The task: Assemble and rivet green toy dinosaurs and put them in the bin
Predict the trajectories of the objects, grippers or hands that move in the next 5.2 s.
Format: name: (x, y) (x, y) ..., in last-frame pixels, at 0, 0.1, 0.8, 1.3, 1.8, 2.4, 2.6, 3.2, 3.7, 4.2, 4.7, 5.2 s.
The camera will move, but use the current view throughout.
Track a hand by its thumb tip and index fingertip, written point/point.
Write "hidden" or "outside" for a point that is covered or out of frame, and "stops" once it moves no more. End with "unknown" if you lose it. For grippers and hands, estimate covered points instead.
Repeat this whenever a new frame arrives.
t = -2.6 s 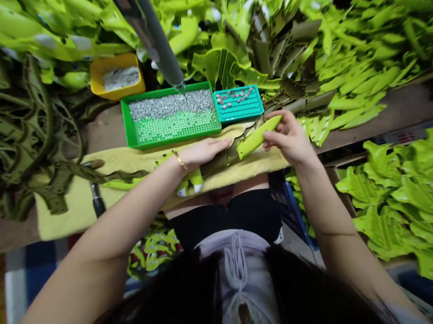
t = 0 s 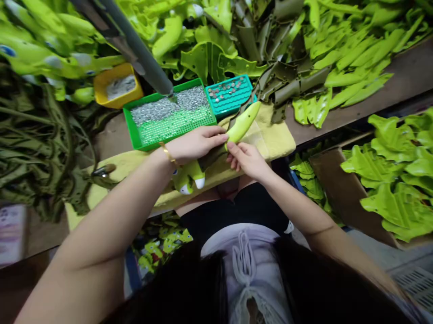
green and olive dinosaur toy bow: (186, 169) (186, 169) (167, 170) (162, 162) (160, 162) (160, 162) (160, 160) (154, 161) stops
narrow green cover piece: (243, 123) (240, 122) (221, 149) (210, 144) (209, 144) (214, 140) (213, 140) (204, 139) (206, 141) (207, 147) (201, 149) (203, 143)
gray electric screwdriver: (129, 45) (129, 45) (115, 25) (197, 46) (185, 45) (259, 94) (253, 94) (195, 39) (204, 51) (217, 98) (210, 113) (181, 46)
left hand: (229, 139)/(227, 143) (232, 136)/(231, 141) (208, 167)/(211, 157) (204, 159)/(208, 150) (204, 159)/(208, 150) (205, 156)/(208, 150) (205, 157)/(208, 150) (194, 159)/(197, 150) stops
right hand: (231, 139)/(232, 154) (220, 147)/(227, 156) outside (164, 69)/(172, 67) (157, 63)/(172, 59) (225, 109)/(226, 96) (216, 111)/(219, 94) (170, 69)/(183, 63) (177, 73)/(184, 68) (191, 112)/(183, 82) (180, 132)/(172, 103) (157, 70)/(170, 69)

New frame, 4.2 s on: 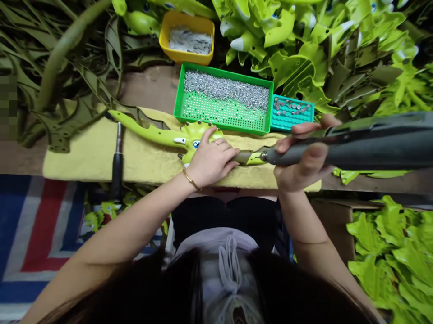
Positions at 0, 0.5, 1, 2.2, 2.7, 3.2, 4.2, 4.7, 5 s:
green and olive dinosaur toy bow: (197, 141) (197, 141) (195, 140) (197, 140) (189, 139) (200, 144) (206, 147) stops
gray electric screwdriver: (355, 146) (319, 144) (317, 65) (329, 121) (321, 57) (308, 66) (295, 47) (290, 61) (300, 75)
left hand: (237, 161)/(238, 154) (236, 160)/(238, 154) (236, 160)/(238, 152) (237, 161)/(239, 153) (224, 156)/(226, 148) (195, 154)/(186, 154) (198, 159)/(191, 159) stops
right hand: (322, 144)/(337, 114) (278, 146)/(293, 118) (283, 72)/(283, 75) (286, 132)/(294, 111) (291, 58)/(289, 60) (284, 65)/(284, 65) (260, 56)/(270, 44) (257, 65)/(263, 50) (280, 81)/(285, 40)

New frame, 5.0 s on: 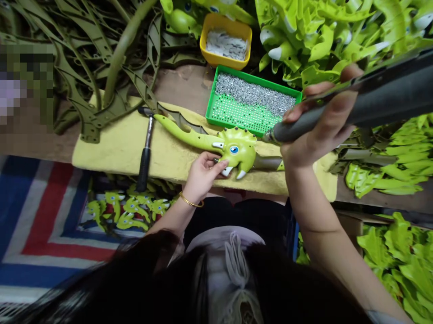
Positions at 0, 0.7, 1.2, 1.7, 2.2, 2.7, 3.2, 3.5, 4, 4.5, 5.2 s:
green and olive dinosaur toy bow: (237, 150) (236, 149) (235, 151) (235, 150) (233, 148) (236, 153) (236, 154) (231, 156) (236, 153) (238, 153) (223, 157)
narrow green cover piece: (281, 165) hidden hidden hidden hidden (298, 159) (297, 167) (292, 167) (301, 162) (300, 162) (286, 168)
gray electric screwdriver: (362, 101) (332, 65) (306, 75) (276, 166) (282, 141) (302, 76) (286, 94) (268, 104) (308, 51) (295, 64) (248, 73)
left hand: (231, 162)/(218, 160) (228, 161)/(219, 160) (229, 161)/(219, 160) (233, 177)/(219, 161) (232, 176)/(217, 160) (232, 177)/(222, 163) (231, 174)/(224, 160) (231, 175)/(223, 160) (232, 177)/(221, 165) (230, 176)/(223, 162) (194, 144)/(180, 143)
right hand: (342, 104)/(349, 68) (295, 73)/(301, 45) (269, 83)/(274, 70) (247, 182)/(249, 140) (246, 152)/(247, 111) (266, 87)/(274, 73) (235, 110)/(241, 68) (215, 134)/(220, 99) (272, 52)/(278, 28) (261, 72)/(267, 56) (210, 90)/(208, 50)

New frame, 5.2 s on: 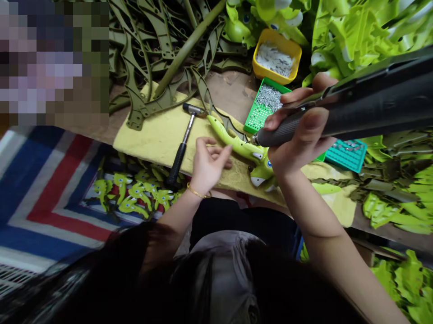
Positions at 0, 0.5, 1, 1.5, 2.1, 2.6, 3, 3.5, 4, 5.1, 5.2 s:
green and olive dinosaur toy bow: (264, 166) (261, 165) (275, 171) (272, 174) (251, 168) (260, 174) (297, 181) (295, 184) hidden (153, 173) (156, 174)
narrow green cover piece: (326, 188) (325, 188) (339, 192) hidden hidden (328, 197) (392, 211) (428, 233) hidden hidden hidden
gray electric screwdriver: hidden hidden (337, 72) (325, 75) hidden hidden outside stops
left hand: (235, 148)/(219, 144) (238, 139)/(225, 136) (234, 139)/(221, 134) (230, 137)/(219, 132) (230, 136)/(218, 134) (227, 140)/(217, 137) (215, 133)/(210, 141) (241, 165)/(260, 154) unknown
right hand: (315, 115)/(319, 80) (263, 129)/(278, 100) (295, 84)/(298, 71) (292, 84)/(294, 81) (218, 78)/(234, 43) (239, 72)/(227, 79) (409, 99)/(368, 76) outside (315, 118)/(302, 116) (193, 196)/(184, 196) (197, 196)/(185, 196)

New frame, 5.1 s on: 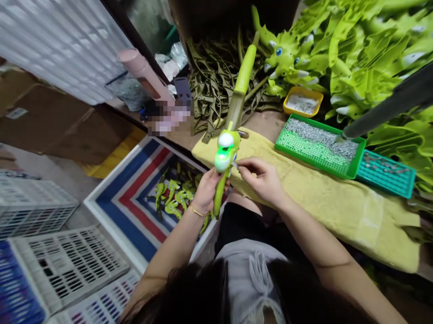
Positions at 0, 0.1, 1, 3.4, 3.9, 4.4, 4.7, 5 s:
green and olive dinosaur toy bow: (227, 148) (227, 149) (193, 180) (178, 210) (168, 190) hidden hidden hidden
narrow green cover piece: (245, 70) (248, 75) (205, 115) hidden hidden hidden hidden hidden
black-handled hammer: hidden hidden (236, 154) (270, 178) (240, 160) (230, 148) stops
left hand: (225, 170)/(226, 174) (227, 169)/(228, 175) (195, 196)/(191, 191) (183, 217)/(180, 219) (169, 198)/(167, 195) (300, 190)/(312, 185) (315, 204)/(324, 200) (312, 203)/(322, 199)
right hand: (239, 169)/(234, 169) (242, 169)/(235, 168) (229, 164)/(232, 157) (268, 200)/(268, 180) (231, 182)/(237, 166) (412, 236)/(432, 233) (432, 228)/outside outside

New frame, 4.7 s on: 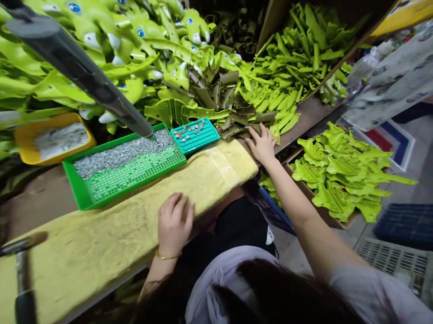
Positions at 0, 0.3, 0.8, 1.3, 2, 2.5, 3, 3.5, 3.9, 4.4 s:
green dinosaur half shell: hidden hidden (332, 134) (361, 118) (200, 217) (161, 204) (157, 208) (131, 241) (124, 260) (110, 265)
left hand: (192, 205)/(191, 197) (192, 206)/(191, 197) (191, 209)/(193, 202) (204, 205)/(206, 202) (191, 210)/(198, 196) (150, 206)/(149, 203) (164, 225)/(145, 209) (128, 255)/(121, 242) (106, 286)/(100, 262) (73, 296)/(75, 285)
right hand: (245, 139)/(247, 128) (269, 137)/(271, 130) (324, 143)/(323, 141) (372, 122)/(365, 124) (214, 191)/(203, 184) (183, 140)/(182, 140) (184, 147)/(184, 147) (174, 161)/(176, 161) (160, 163)/(160, 166) (158, 148)/(158, 152)

